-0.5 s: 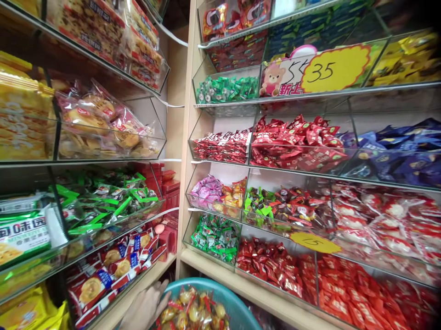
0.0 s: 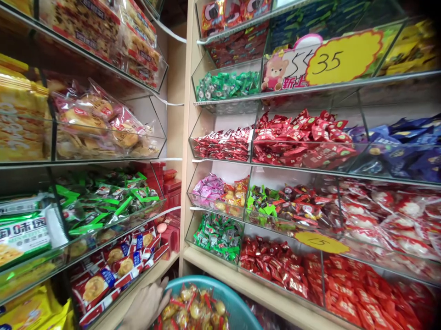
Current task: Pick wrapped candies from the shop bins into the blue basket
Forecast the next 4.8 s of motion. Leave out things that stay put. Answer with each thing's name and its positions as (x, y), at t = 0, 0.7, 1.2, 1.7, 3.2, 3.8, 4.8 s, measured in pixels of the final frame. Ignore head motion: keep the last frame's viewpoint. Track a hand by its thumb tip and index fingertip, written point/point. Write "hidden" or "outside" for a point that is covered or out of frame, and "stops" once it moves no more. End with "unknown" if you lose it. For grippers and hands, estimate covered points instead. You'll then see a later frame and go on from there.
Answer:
blue plastic basket: (201, 312) outside outside outside outside outside (193, 323)
left hand: (155, 298)/(173, 286) (169, 288)/(167, 279) (165, 288)/(165, 278) (160, 290)/(165, 280) (167, 291)/(165, 282) (165, 290)/(164, 280) (162, 288)/(166, 276)

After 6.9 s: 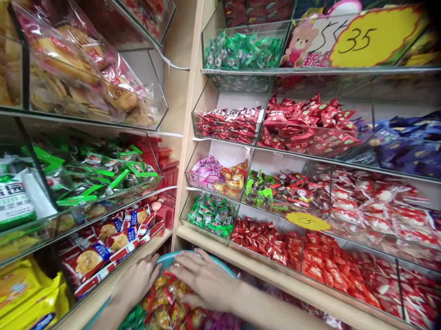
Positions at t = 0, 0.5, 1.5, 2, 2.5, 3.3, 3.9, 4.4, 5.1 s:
blue plastic basket: (183, 307) (191, 285) (189, 275) (189, 292) outside outside outside outside (190, 307)
gold wrapped candy: hidden hidden hidden hidden (222, 184) (176, 256) (162, 267) hidden hidden
left hand: (159, 263)/(160, 254) (158, 263)/(159, 253) (157, 266)/(159, 255) (160, 263)/(161, 255) (160, 254)/(161, 259) (152, 249)/(157, 259) (153, 250)/(157, 262) unknown
right hand: (181, 302)/(170, 267) (223, 170)/(224, 164) (217, 171)/(220, 168) (224, 162)/(226, 153) (220, 195)/(216, 179) (173, 266)/(169, 248) (155, 284)/(156, 266) (151, 282)/(164, 264) (215, 171)/(214, 172)

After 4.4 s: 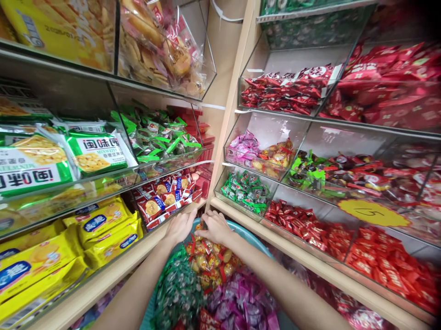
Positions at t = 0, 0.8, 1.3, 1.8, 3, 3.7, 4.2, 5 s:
blue plastic basket: (217, 276) (222, 258) (223, 260) (224, 268) (218, 296) (216, 293) (219, 296) (220, 263)
right hand: (193, 233)/(201, 223) (256, 145)/(254, 146) (248, 158)/(255, 155) (258, 146)/(263, 147) (214, 218)/(217, 222) (209, 221)/(212, 225) (212, 233)/(207, 220) (231, 204)/(228, 185)

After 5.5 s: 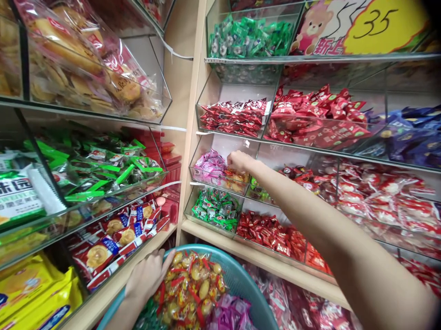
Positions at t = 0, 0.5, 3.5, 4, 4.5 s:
blue plastic basket: (193, 299) (194, 290) (199, 281) (195, 279) (194, 284)
left hand: (161, 267)/(171, 251) (151, 266)/(173, 251) (154, 271)/(170, 251) (149, 269)/(172, 252) (160, 270)/(172, 251)
right hand: (233, 165)/(230, 165) (228, 173)/(228, 170) (271, 216)/(264, 204) unknown

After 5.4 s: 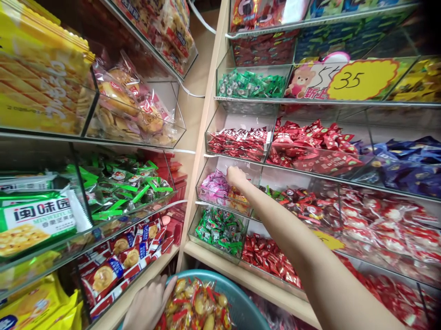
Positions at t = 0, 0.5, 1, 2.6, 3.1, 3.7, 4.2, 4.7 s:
blue plastic basket: (196, 310) (200, 302) (200, 306) outside outside (199, 313) (202, 297) (201, 302)
purple wrapped candy: hidden hidden (224, 171) (245, 320) (242, 326) (241, 317) stops
left hand: (158, 298)/(175, 276) (151, 296)/(175, 277) (151, 297)/(174, 277) (174, 283)/(168, 285) (163, 292)/(171, 277) (150, 297)/(173, 278) stops
right hand: (227, 176)/(228, 174) (220, 179)/(223, 179) (224, 171)/(223, 174) (256, 320)/outside (251, 323)/outside (229, 175)/(226, 172) (217, 175)/(217, 173) (225, 166)/(222, 166)

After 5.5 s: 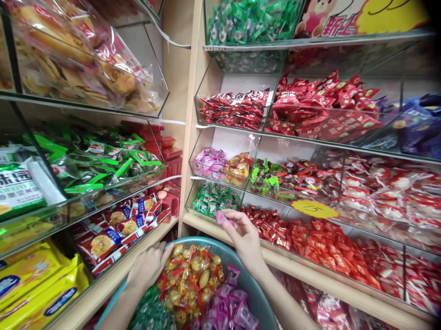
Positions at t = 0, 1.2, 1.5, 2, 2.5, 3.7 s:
blue plastic basket: (193, 295) (191, 328) (192, 303) (196, 277) (196, 261) (195, 263)
purple wrapped candy: (223, 218) (239, 322) hidden hidden hidden hidden
left hand: (166, 252)/(168, 245) (172, 250)/(167, 250) (164, 256)/(168, 246) (150, 260)/(172, 245) stops
right hand: (226, 222)/(227, 217) outside/(227, 288) outside (215, 184)/(212, 185) (226, 155)/(224, 151) (213, 151)/(207, 145)

